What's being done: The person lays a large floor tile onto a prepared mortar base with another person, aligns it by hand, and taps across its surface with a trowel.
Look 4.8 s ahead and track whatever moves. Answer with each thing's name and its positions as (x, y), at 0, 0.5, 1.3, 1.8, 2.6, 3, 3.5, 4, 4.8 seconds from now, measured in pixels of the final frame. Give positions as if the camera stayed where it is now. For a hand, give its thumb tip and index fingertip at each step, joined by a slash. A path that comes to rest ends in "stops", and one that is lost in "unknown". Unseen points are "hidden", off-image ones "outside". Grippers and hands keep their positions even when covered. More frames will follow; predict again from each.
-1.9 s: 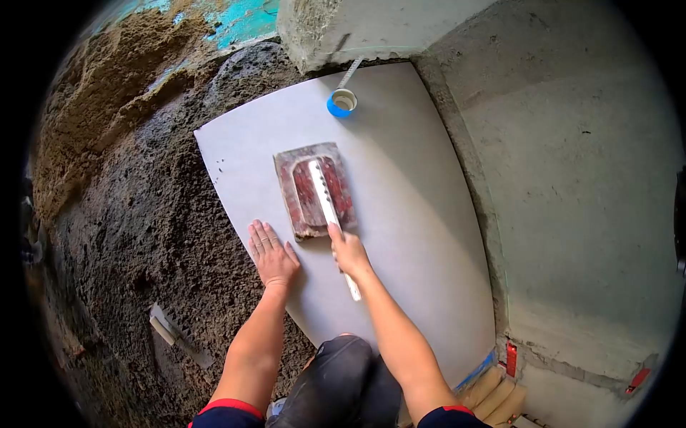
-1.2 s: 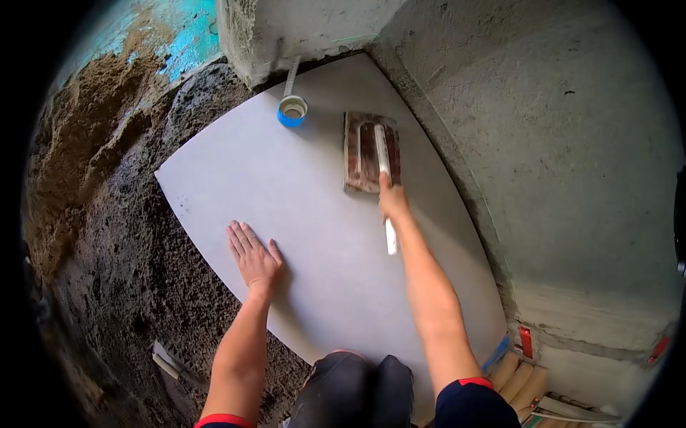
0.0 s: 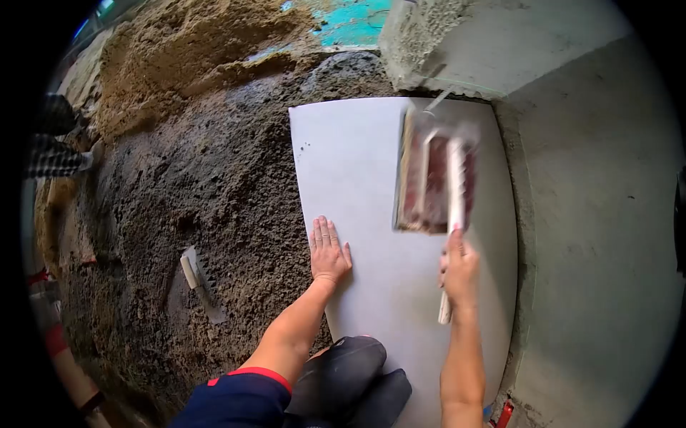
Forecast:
red rubber tapping trowel with white handle: (437, 173) (390, 205) (444, 311) (440, 312) (446, 305) (453, 301) (453, 302) (453, 299) (419, 370)
blue-based height gauge with upright ruler: (428, 125) (428, 125) (426, 123) (455, 116) (471, 121) (355, 123) (328, 127) stops
left hand: (346, 244)/(327, 221) (346, 244)/(330, 221) (428, 142)/(428, 116) (459, 126)/(461, 112) (472, 132)/(472, 117) (371, 136)/(357, 126) (353, 209)/(331, 185) (365, 272)/(349, 247) (358, 278)/(348, 253)
right hand: (457, 230)/(446, 258) (398, 236)/(400, 250) (439, 337)/(431, 348) (433, 341)/(429, 346) (443, 333)/(439, 340) (449, 330)/(441, 339) (450, 328)/(441, 341) (450, 325)/(442, 337) (403, 382)/(390, 381)

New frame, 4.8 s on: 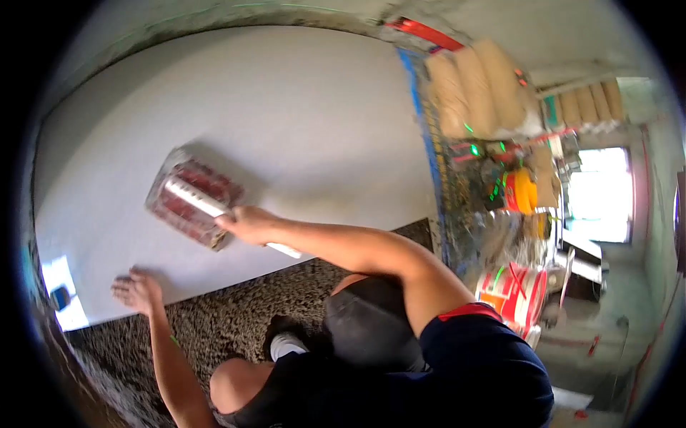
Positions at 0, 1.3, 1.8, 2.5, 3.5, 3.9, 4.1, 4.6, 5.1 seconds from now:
red rubber tapping trowel with white handle: (195, 199) (306, 135) (376, 152) (358, 168) (403, 154) (355, 158) (346, 155) (405, 37) (336, 137)
left hand: (127, 279)/(111, 291) (170, 264)/(144, 255) (255, 235)/(227, 233) unknown
right hand: (207, 225)/(224, 236) (311, 149)/(309, 174) (392, 192)/(386, 208) (363, 188)/(361, 212) (405, 185)/(392, 195) (355, 176)/(343, 192) (348, 173)/(336, 191) (408, 72)/(386, 81) (337, 152)/(328, 179)

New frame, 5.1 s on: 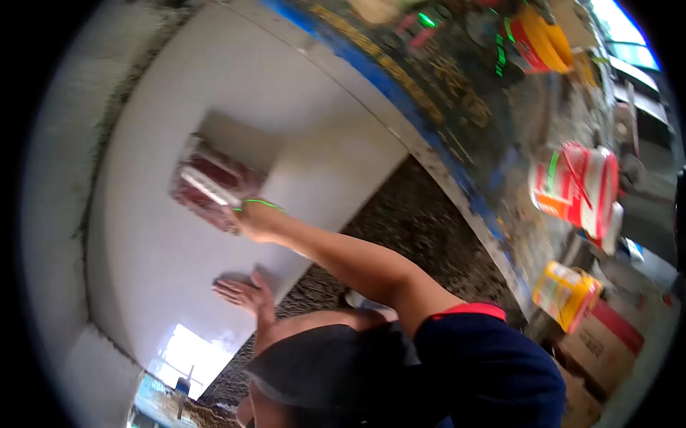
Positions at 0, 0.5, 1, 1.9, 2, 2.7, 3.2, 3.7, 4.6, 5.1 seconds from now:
red rubber tapping trowel with white handle: (218, 185) (177, 191) (213, 226) (125, 313) (123, 316) (105, 326) (103, 329) (94, 339) (94, 332) (99, 318)
right hand: (226, 208)/(246, 227) (200, 218)/(224, 237) (239, 246)/(257, 248) (126, 314)/(136, 299) (122, 317)/(131, 302) (103, 325)/(108, 314) (99, 326)/(103, 314) (89, 333)/(93, 322) (90, 327)/(94, 312) (96, 315)/(98, 304)

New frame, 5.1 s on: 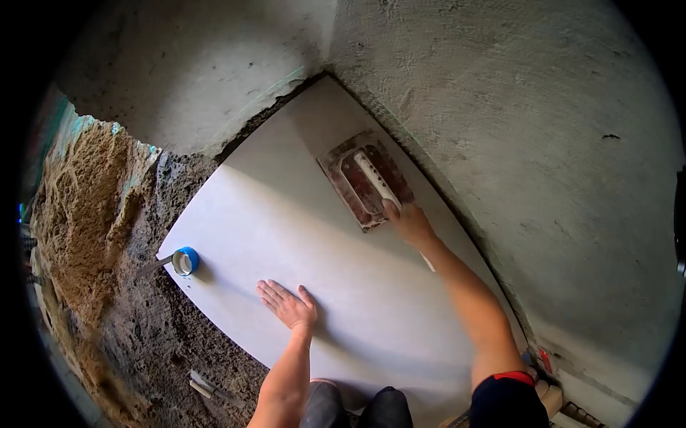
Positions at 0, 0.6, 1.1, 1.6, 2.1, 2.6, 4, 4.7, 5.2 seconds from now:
red rubber tapping trowel with white handle: (367, 180) (386, 193) (389, 216) (422, 289) (422, 287) (422, 286) (376, 344) stops
blue-based height gauge with upright ruler: (185, 261) (185, 261) (185, 261) (196, 249) (321, 115) stops
right hand: (388, 199)/(403, 224) (420, 220)/(424, 244) (405, 236)/(414, 258) (430, 318)/(428, 328) (431, 317)/(429, 328) (431, 318)/(428, 327) (429, 427)/(426, 423) outside (431, 427)/outside

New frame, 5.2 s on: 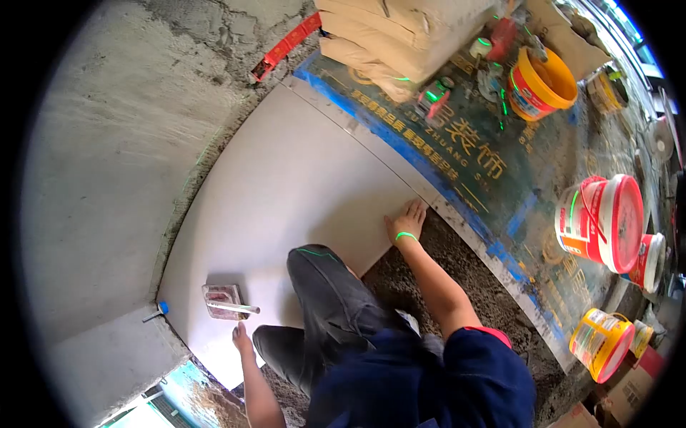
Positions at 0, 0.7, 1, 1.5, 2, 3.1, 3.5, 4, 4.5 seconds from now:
red rubber tapping trowel with white handle: (224, 303) (246, 226) (260, 182) (263, 144) (302, 184) (313, 188) (313, 188) (238, 213) (208, 256)
left hand: (242, 322)/(240, 325) (279, 241)/(278, 239) (265, 240)/(245, 240) unknown
right hand: (387, 217)/(411, 201) (250, 228)/(267, 229) (259, 189)/(276, 198) (272, 157)/(292, 172) (315, 204)/(332, 221) (398, 208)/(417, 199) (384, 221)/(399, 210) (248, 227)/(264, 225) (217, 257)/(232, 252)

